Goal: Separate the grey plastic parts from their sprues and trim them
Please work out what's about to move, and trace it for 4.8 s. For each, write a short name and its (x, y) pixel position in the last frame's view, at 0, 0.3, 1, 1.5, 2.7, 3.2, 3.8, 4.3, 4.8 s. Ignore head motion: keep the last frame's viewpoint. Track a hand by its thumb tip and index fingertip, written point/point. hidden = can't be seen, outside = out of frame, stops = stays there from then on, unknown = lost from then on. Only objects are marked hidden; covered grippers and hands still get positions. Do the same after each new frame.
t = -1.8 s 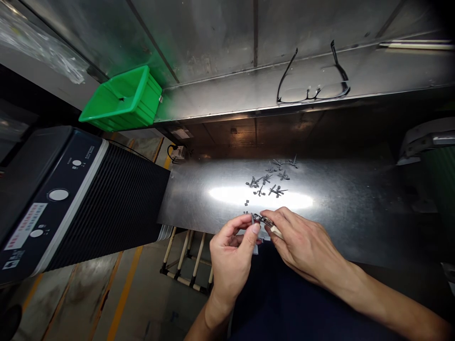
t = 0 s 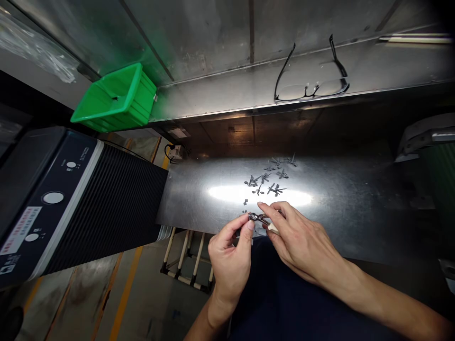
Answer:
right hand: (272, 228)/(261, 206) (272, 229)/(261, 214) (268, 230)/(260, 224) (271, 226)/(269, 228) (269, 234)/(256, 213) (264, 237)/(249, 224) (267, 235)/(254, 216) (267, 235)/(261, 236) (268, 233)/(266, 238)

